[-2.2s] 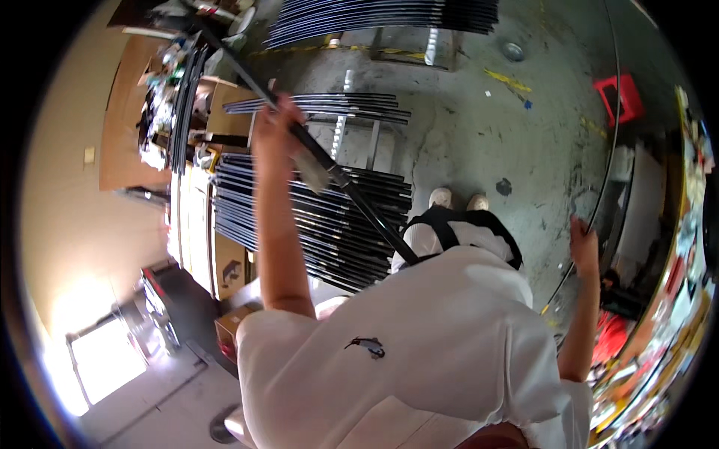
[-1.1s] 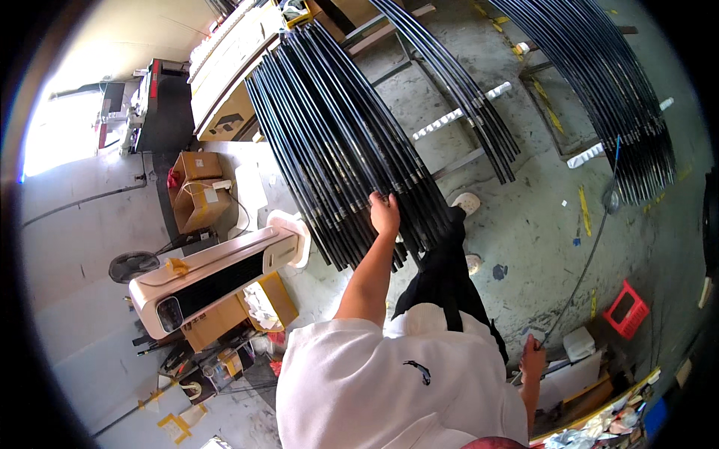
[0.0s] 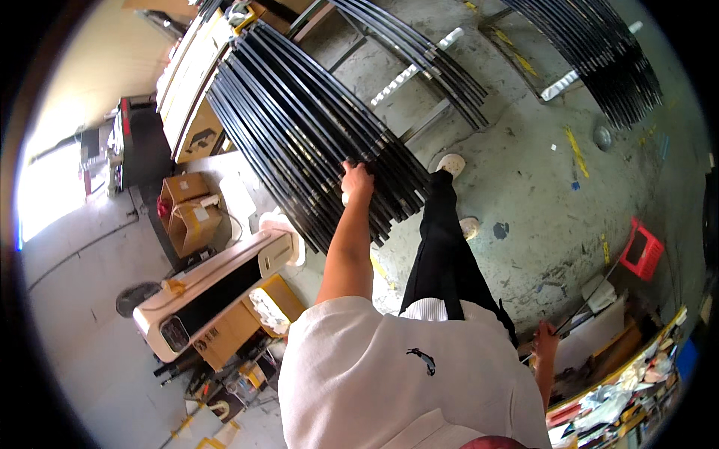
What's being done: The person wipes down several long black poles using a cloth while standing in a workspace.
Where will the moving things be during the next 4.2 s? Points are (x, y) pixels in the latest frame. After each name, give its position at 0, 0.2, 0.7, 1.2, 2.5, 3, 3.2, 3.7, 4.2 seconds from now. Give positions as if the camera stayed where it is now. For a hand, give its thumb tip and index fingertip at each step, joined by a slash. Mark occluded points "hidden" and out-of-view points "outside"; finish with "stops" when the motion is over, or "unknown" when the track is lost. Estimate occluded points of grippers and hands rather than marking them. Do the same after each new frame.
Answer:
off-white cloth: (345, 198) (348, 201) (402, 201) (558, 309) (634, 236) (663, 167) (692, 136) hidden hidden
thin rod with blue tip and yellow band: (595, 292) (595, 280) (563, 285) (580, 314) (604, 357) (572, 317) (561, 265) (571, 231) (578, 250)
left hand: (372, 178)/(363, 164) (376, 177)/(361, 158) (387, 176)/(393, 176) (575, 288)/(581, 286) (653, 220)/(646, 211) unknown
right hand: (544, 320)/(540, 333) (545, 318)/(541, 330) (541, 311)/(531, 320) (568, 312)/(564, 304) (597, 368)/(575, 352) (558, 344)/(540, 348) (542, 336)/(528, 336) (538, 320)/(525, 323) (543, 334)/(525, 334)

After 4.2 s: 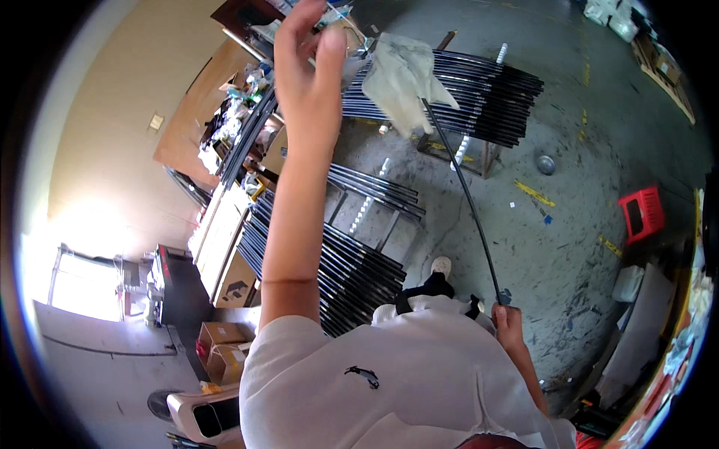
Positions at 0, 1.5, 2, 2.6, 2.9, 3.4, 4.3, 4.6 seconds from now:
off-white cloth: (402, 81) (443, 218) (436, 227) (380, 230) (375, 239) (396, 257) hidden hidden
thin rod with blue tip and yellow band: (481, 230) hidden hidden hidden hidden hidden (380, 288) (396, 280)
long black pole: (354, 189) (355, 184) (346, 188) (271, 120) (262, 102) (240, 119) (210, 125) (211, 130)
left hand: (340, 32)/(328, 12) (419, 219)/(420, 229) (398, 216)/(397, 217) (317, 156)/(330, 148) (306, 153)/(321, 142) (313, 195)/(321, 175) (271, 176)/(281, 166) (225, 146)/(236, 147)
right hand: (500, 305)/(498, 323) (452, 234)/(448, 222) (448, 239)/(441, 227) (408, 241)/(394, 223) (411, 254)/(395, 235) (389, 251)/(400, 225) (392, 303)/(383, 304) (460, 370)/(455, 375)

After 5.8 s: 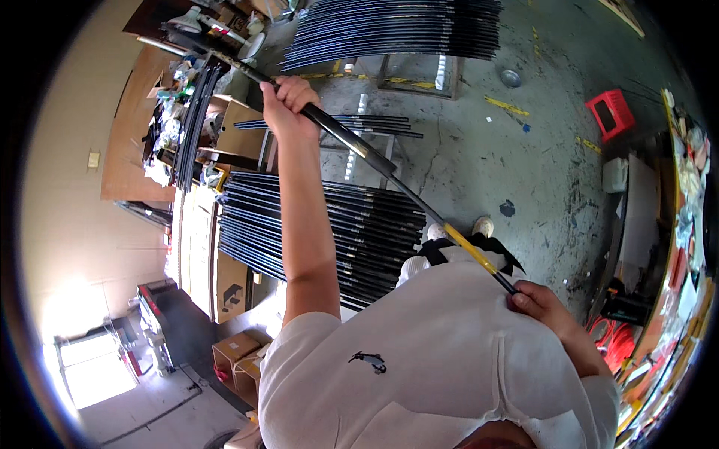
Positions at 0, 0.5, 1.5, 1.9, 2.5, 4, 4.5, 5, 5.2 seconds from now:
off-white cloth: hidden hidden (142, 38) (150, 30) outside (450, 170) (484, 148) (428, 61) (270, 32)
thin rod with blue tip and yellow band: (433, 213) (528, 314) hidden hidden hidden (480, 198) (508, 206) (500, 179) (532, 235)
long black pole: (253, 73) (301, 94) (287, 96) (332, 86) (390, 94) (356, 29) outside outside outside
left hand: (261, 80)/(277, 83) (328, 112)/(351, 120) (353, 152)/(377, 163) (393, 140)/(429, 140) (335, 57)/(350, 60) (452, 106)/(447, 103) (502, 82)/(496, 82) outside outside
right hand: (516, 294)/(518, 303) (477, 249)/(473, 248) (481, 270)/(487, 230) (508, 252)/(525, 256) (559, 297)/(566, 302) (525, 283)/(531, 277) (524, 266)/(528, 262) (528, 248)/(531, 260) (539, 270)/(543, 287)

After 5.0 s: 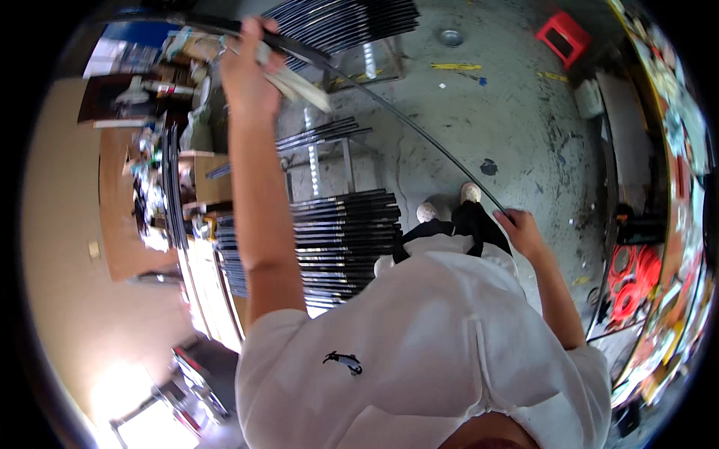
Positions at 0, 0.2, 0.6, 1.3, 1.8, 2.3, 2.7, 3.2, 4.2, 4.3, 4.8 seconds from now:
off-white cloth: (294, 84) (177, 111) (336, 246) (402, 256) (386, 256) (393, 150) (361, 114) (309, 54) outside outside (464, 12)
thin rod with blue tip and yellow band: (444, 152) (507, 193) (555, 173) (518, 73) (534, 108) (507, 139) (516, 150) (457, 148) (475, 126) (479, 126) (495, 139)
long black pole: (202, 22) (115, 104) (231, 238) (306, 251) (291, 252) hidden hidden hidden hidden hidden hidden
left hand: (249, 22)/(261, 23) (129, 87)/(138, 85) (306, 222)/(308, 226) (380, 243)/(377, 252) (365, 245)/(360, 253) (389, 133)/(384, 129) (358, 82)/(355, 86) (291, 1)/(277, 6) outside outside outside
right hand: (496, 213)/(505, 224) (525, 226)/(535, 242) (535, 191)/(544, 210) (534, 176)/(550, 189) (521, 185)/(537, 200) (495, 160)/(496, 182) (511, 182)/(511, 202) (513, 228)/(513, 234) (518, 214)/(516, 218) (519, 210)/(516, 215) (523, 201)/(521, 198)

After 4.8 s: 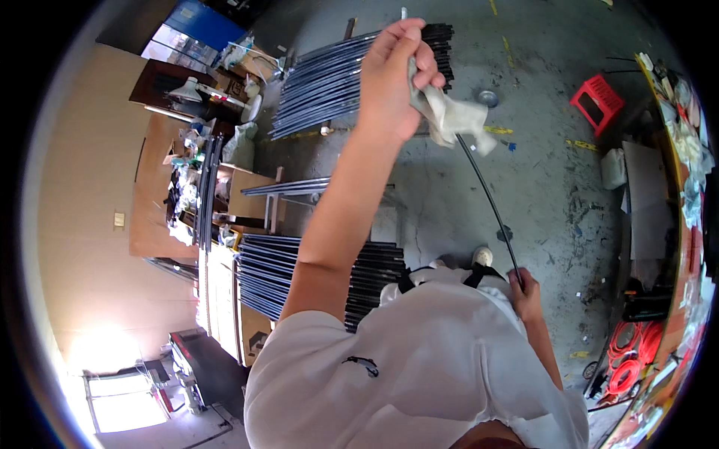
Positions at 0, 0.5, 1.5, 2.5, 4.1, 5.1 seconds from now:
off-white cloth: (452, 114) (465, 165) (448, 188) (406, 188) hidden hidden
thin rod with blue tip and yellow band: (497, 216) (488, 205) hidden hidden (387, 251) (420, 250)
long black pole: (315, 191) (315, 191) (326, 187) (265, 95) (272, 105) (300, 97)
left hand: (417, 30)/(424, 26) (486, 158)/(489, 154) (387, 188)/(392, 197) (338, 125)/(340, 120) (304, 140)/(307, 156) (307, 119)/(319, 128)
right hand: (511, 277)/(512, 274) (487, 211)/(499, 168) (458, 205)/(452, 189) (434, 204)/(424, 191) (399, 264)/(399, 276) (438, 289)/(440, 307)

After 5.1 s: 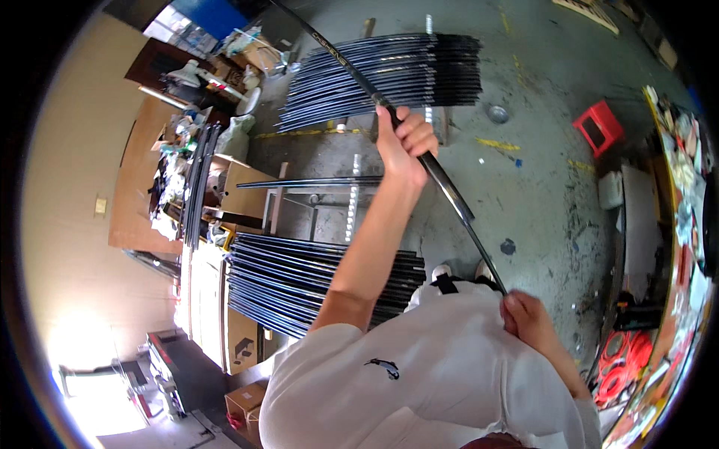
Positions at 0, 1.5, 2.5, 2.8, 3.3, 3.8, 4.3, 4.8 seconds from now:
off-white cloth: hidden hidden outside (227, 26) (216, 38) (289, 159) (358, 291) (477, 273)
thin rod with blue tip and yellow band: (489, 260) (476, 276) (570, 355) hidden hidden hidden hidden hidden
long black pole: (362, 79) (338, 94) (397, 116) (401, 142) (415, 197) (487, 147) (439, 198) (375, 144)
left hand: (376, 104)/(396, 117) (344, 113)/(365, 129) (372, 123)/(413, 112) (223, 48)/(255, 33) (171, 30)/(169, 28) (277, 161)/(282, 175) (329, 267)/(324, 266) (489, 239)/(485, 226)
right hand: (509, 300)/(508, 317) (504, 320)/(510, 285) (544, 312)/(551, 316) (559, 344)/(563, 350) (563, 358)/(564, 361) (556, 325)/(560, 332) (557, 298)/(567, 304) (516, 286)/(526, 275)

